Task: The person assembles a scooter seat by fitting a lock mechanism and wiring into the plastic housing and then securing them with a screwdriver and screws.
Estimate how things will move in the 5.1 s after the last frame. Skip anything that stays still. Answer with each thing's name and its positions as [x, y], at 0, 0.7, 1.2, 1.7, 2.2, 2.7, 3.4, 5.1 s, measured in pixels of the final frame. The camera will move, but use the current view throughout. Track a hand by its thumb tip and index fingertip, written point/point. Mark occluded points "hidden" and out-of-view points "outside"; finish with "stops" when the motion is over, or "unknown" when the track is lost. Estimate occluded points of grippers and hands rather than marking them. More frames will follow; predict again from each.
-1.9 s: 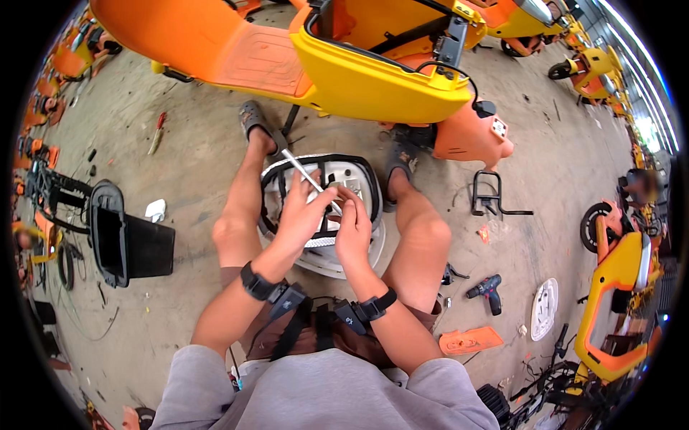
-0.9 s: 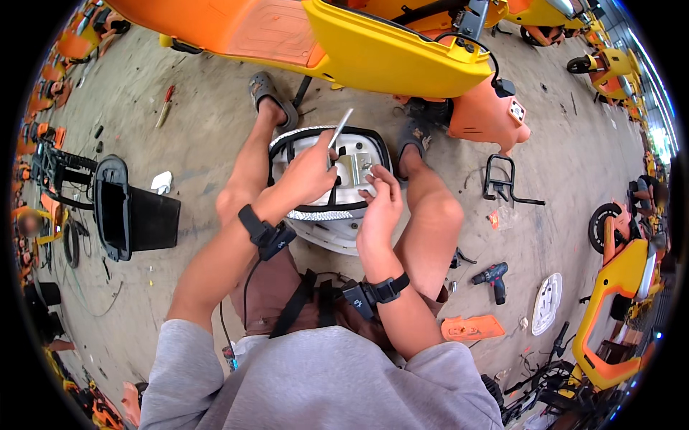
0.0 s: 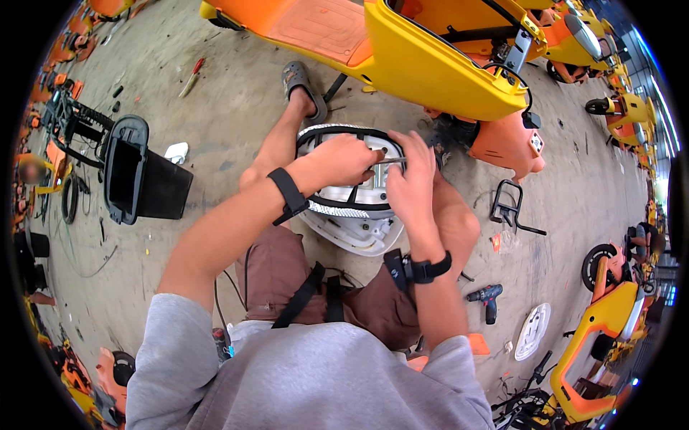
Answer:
scooter seat with silver cover and white plastic base: [350, 172] [350, 172] [350, 172] [350, 172] [350, 172] [350, 172] [350, 172] [365, 141]
metal T-handle socket wrench: [384, 161] [379, 160] [380, 159] [377, 157] [383, 157] [385, 162] [373, 152] [439, 148]
left hand: [369, 175]/[377, 157] [357, 168]/[356, 165] [359, 167]/[357, 161] [360, 160]/[357, 155] [364, 162]/[361, 155] [366, 161]/[362, 157] [358, 156]/[358, 150] [325, 190]/[325, 184]
right hand: [398, 164]/[400, 136] [378, 175]/[387, 173] [377, 175]/[385, 173] [375, 172]/[379, 179] [371, 169]/[379, 172] [370, 177]/[377, 187] [364, 165]/[368, 165] [429, 138]/[421, 146]

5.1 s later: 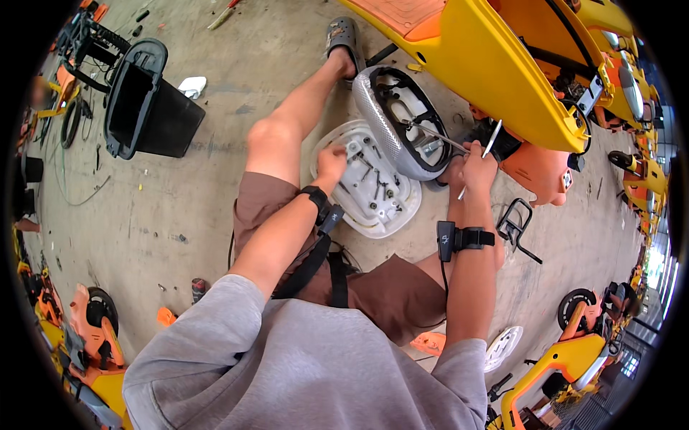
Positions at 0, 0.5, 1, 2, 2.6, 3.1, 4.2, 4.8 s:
scooter seat with silver cover and white plastic base: [402, 123] [410, 119] [427, 113] [444, 116] [420, 116] [425, 124] [372, 186] [374, 182]
metal T-handle socket wrench: [479, 156] [464, 139] [463, 134] [461, 134] [462, 134] [462, 134] [516, 329] [456, 305]
left hand: [346, 161]/[347, 154] [348, 169]/[350, 165] [354, 175]/[353, 173] [355, 162]/[354, 160] [383, 115]/[367, 133] [376, 131]/[367, 136] [363, 227]/[355, 230] [340, 145]/[343, 158]
right hand: [472, 142]/[461, 147] [456, 136]/[446, 144] [460, 137]/[454, 150] [458, 141]/[455, 155] [461, 139]/[453, 151] [462, 144]/[457, 155] [524, 336]/[520, 336] [449, 314]/[447, 315]

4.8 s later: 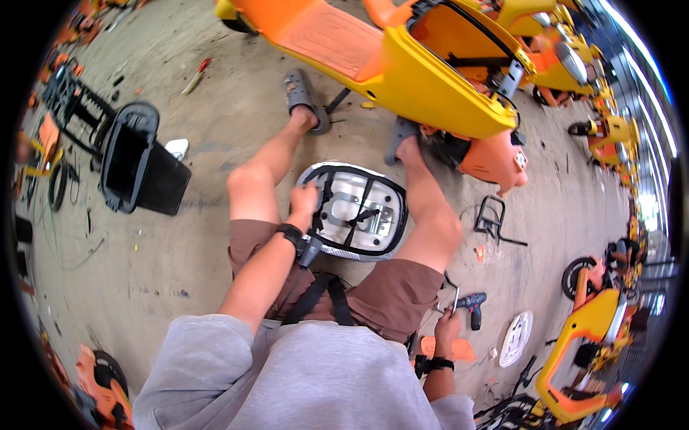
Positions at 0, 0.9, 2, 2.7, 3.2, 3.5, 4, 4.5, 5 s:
metal T-handle socket wrench: [454, 300] [450, 293] [449, 292] [447, 293] [441, 291] [441, 290] [449, 288] stops
left hand: [312, 184]/[317, 194] [302, 184]/[294, 186] [447, 342]/[416, 339] [433, 324]/[455, 313] [416, 316]/[447, 321] [370, 316]/[378, 305] [317, 187]/[318, 188] [316, 193]/[315, 187] [319, 193]/[316, 188]
right hand: [450, 309]/[449, 311] [447, 300]/[447, 303] [442, 296]/[447, 299] [443, 297]/[445, 302] [439, 295]/[442, 301] [440, 296]/[443, 300] stops

